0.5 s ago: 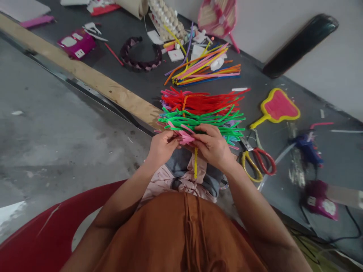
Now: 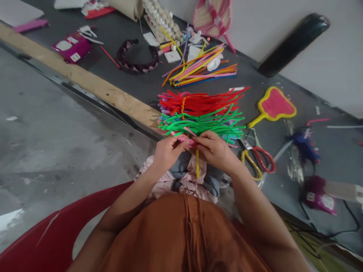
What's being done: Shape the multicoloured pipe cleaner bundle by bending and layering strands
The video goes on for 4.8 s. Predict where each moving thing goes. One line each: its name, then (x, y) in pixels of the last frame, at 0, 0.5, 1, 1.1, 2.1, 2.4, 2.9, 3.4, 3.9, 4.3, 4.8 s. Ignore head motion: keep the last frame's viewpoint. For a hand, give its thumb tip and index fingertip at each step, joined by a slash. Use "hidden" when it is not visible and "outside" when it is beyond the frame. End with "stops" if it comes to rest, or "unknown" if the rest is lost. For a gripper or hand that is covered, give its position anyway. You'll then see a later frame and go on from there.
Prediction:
multicoloured pipe cleaner bundle: (193, 119) (201, 115) (204, 114) (203, 110) (244, 47) (234, 34) (231, 51) (231, 46) (222, 61) (216, 68) (215, 64)
left hand: (189, 141)/(189, 142) (197, 148)/(197, 150) (203, 131)/(197, 132) (202, 126)/(194, 125) (210, 84)/(206, 93) (218, 102)/(210, 111) (221, 104)/(217, 95) (238, 86)/(223, 83) (232, 91)/(220, 89) (225, 95)/(213, 95) (229, 100)/(216, 89)
right hand: (196, 145)/(189, 140) (211, 130)/(210, 135) (213, 139)/(208, 126) (218, 140)/(212, 142) (244, 99)/(223, 98) (257, 84)/(220, 95) (265, 64)/(303, 45) (275, 85)/(305, 61) (235, 95)/(228, 105) (234, 103)/(224, 111) (230, 103)/(223, 111)

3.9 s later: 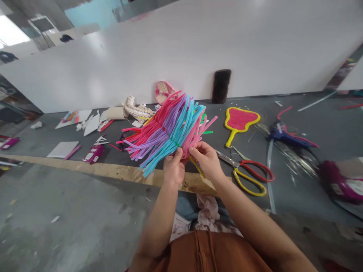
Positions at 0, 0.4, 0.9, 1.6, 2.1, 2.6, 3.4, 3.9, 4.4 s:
multicoloured pipe cleaner bundle: (171, 134) (172, 137) (171, 135) (177, 136) (179, 133) (183, 131) (181, 134) (171, 136) (170, 134)
left hand: (184, 147)/(182, 143) (184, 149)/(181, 147) (188, 150)/(183, 142) (193, 156)/(191, 150) (193, 157)/(191, 154) (196, 157)/(193, 153) (193, 156)/(189, 153) (192, 155)/(187, 151) (188, 154)/(182, 147)
right hand: (188, 148)/(192, 150) (192, 151)/(193, 155) (190, 152)/(193, 155) (192, 155)/(195, 157) (194, 153)/(197, 159) (198, 152)/(198, 157) (201, 150)/(202, 151) (191, 158)/(183, 154) (191, 162)/(179, 155)

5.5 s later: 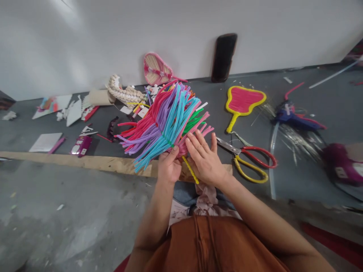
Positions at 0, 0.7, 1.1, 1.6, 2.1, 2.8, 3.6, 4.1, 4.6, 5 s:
multicoloured pipe cleaner bundle: (166, 126) (157, 128) (172, 127) (182, 117) (182, 117) (166, 125) (161, 121) (162, 111) (172, 157) (173, 168)
left hand: (181, 145)/(177, 136) (179, 142)/(173, 133) (192, 147)/(186, 131) (199, 154)/(196, 141) (196, 146)/(191, 142) (185, 147)/(177, 132) (184, 145)/(175, 134) (187, 141)/(186, 134) unknown
right hand: (189, 157)/(184, 138) (199, 153)/(194, 142) (191, 137)/(190, 133) (202, 129)/(197, 132) (199, 132)/(193, 130) (186, 139)/(185, 138) (189, 142)/(189, 148) (181, 137)/(178, 139) (195, 174)/(188, 167) (203, 178)/(189, 169)

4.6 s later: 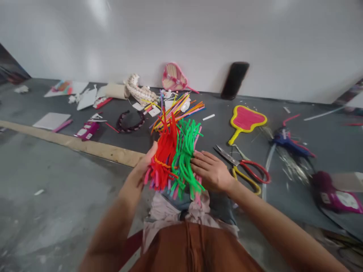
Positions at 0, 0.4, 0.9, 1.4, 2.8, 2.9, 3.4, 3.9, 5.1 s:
multicoloured pipe cleaner bundle: (176, 155) (175, 166) (176, 164) stops
right hand: (194, 175)/(189, 167) (201, 181)/(189, 170) (211, 179)/(201, 171) (200, 180)/(196, 176) (188, 149)/(192, 152) (189, 147)/(193, 152) (190, 152)/(194, 152) (188, 151)/(194, 153) (188, 148)/(193, 148)

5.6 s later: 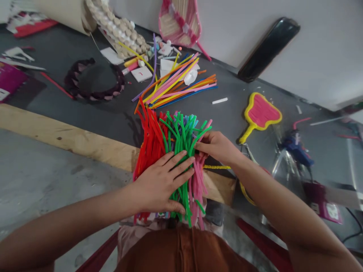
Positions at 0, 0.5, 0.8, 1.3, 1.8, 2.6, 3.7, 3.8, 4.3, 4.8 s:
multicoloured pipe cleaner bundle: (172, 160) (171, 160) (170, 163) (169, 166) (170, 171) (197, 162) (192, 157) (193, 154) (197, 155) (188, 153)
left hand: (187, 214)/(194, 170) (186, 211)/(194, 171) (174, 209)/(186, 180) (163, 195)/(164, 171) (141, 177)/(135, 141) (191, 178)/(193, 152) (191, 178)/(195, 168) (192, 187)/(197, 173) (196, 206)/(199, 170) (194, 202)/(199, 173)
right hand: (190, 146)/(194, 147) (198, 173)/(185, 166) (193, 185)/(183, 167) (195, 179)/(182, 165) (211, 181)/(202, 169) (211, 210)/(203, 198) (234, 186)/(229, 173) (245, 189)/(239, 177) (223, 181)/(215, 173) (210, 167)/(210, 171)

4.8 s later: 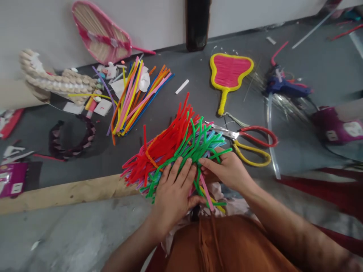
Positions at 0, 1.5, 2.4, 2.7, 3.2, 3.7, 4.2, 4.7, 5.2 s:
multicoloured pipe cleaner bundle: (176, 155) (172, 164) (173, 164) (173, 163) (176, 157) (176, 156) (175, 159) (176, 156) (176, 157)
left hand: (202, 193)/(195, 166) (179, 220)/(180, 204) (174, 210)/(173, 197) (195, 211)/(199, 194) (185, 196)/(191, 183) (179, 194)/(190, 182) (188, 197)/(188, 184) (183, 238)/(188, 208) (204, 189)/(182, 159)
right hand: (196, 159)/(202, 160) (195, 175)/(185, 167) (199, 176)/(191, 173) (198, 175)/(192, 174) (201, 174)/(192, 168) (204, 180)/(189, 171) (197, 198)/(182, 181) (191, 194)/(183, 171) (204, 194)/(191, 173)

